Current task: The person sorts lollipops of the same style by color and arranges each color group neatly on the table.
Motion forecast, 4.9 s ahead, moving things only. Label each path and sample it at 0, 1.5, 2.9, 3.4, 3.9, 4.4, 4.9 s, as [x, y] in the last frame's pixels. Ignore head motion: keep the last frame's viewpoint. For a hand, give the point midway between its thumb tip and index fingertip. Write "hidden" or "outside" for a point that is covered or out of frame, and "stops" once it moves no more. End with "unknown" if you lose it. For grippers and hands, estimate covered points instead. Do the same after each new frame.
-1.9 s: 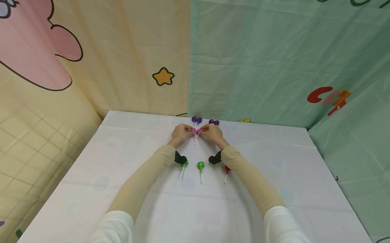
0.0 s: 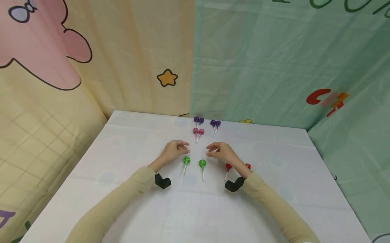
green lollipop: [186, 161] [187, 162] [189, 162] [191, 154] [194, 144] stops
green lollipop: [202, 164] [202, 164] [202, 164] [205, 155] [204, 145] stops
left hand: [188, 148] [188, 162] [189, 162] [192, 153] [193, 143] stops
right hand: [206, 152] [198, 164] [198, 164] [203, 156] [201, 145] stops

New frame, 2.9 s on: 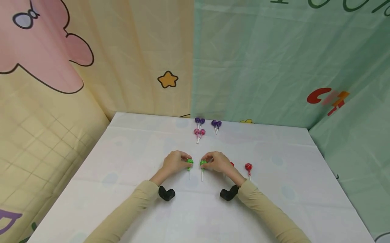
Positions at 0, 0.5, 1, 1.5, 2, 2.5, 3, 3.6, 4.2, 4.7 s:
green lollipop: [190, 163] [193, 154] [195, 144] stops
green lollipop: [203, 164] [207, 156] [205, 145] [203, 144] stops
left hand: [191, 163] [193, 154] [194, 144] stops
right hand: [200, 165] [204, 156] [202, 145] stops

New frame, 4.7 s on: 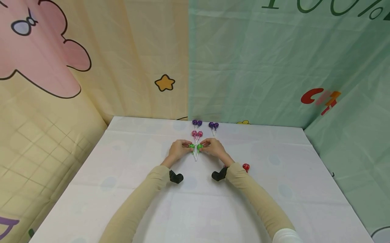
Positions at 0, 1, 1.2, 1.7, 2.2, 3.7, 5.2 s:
red lollipop: [228, 167] [228, 167] [228, 167] [228, 167] [228, 167] [229, 167] [204, 158]
red lollipop: [246, 167] [246, 167] [246, 167] [246, 167] [246, 167] [246, 167] [218, 157]
left hand: [191, 147] [192, 140] [200, 141] [221, 150] [230, 160] [231, 167] [205, 157]
right hand: [199, 147] [207, 143] [213, 143] [230, 146] [240, 155] [245, 167] [217, 157]

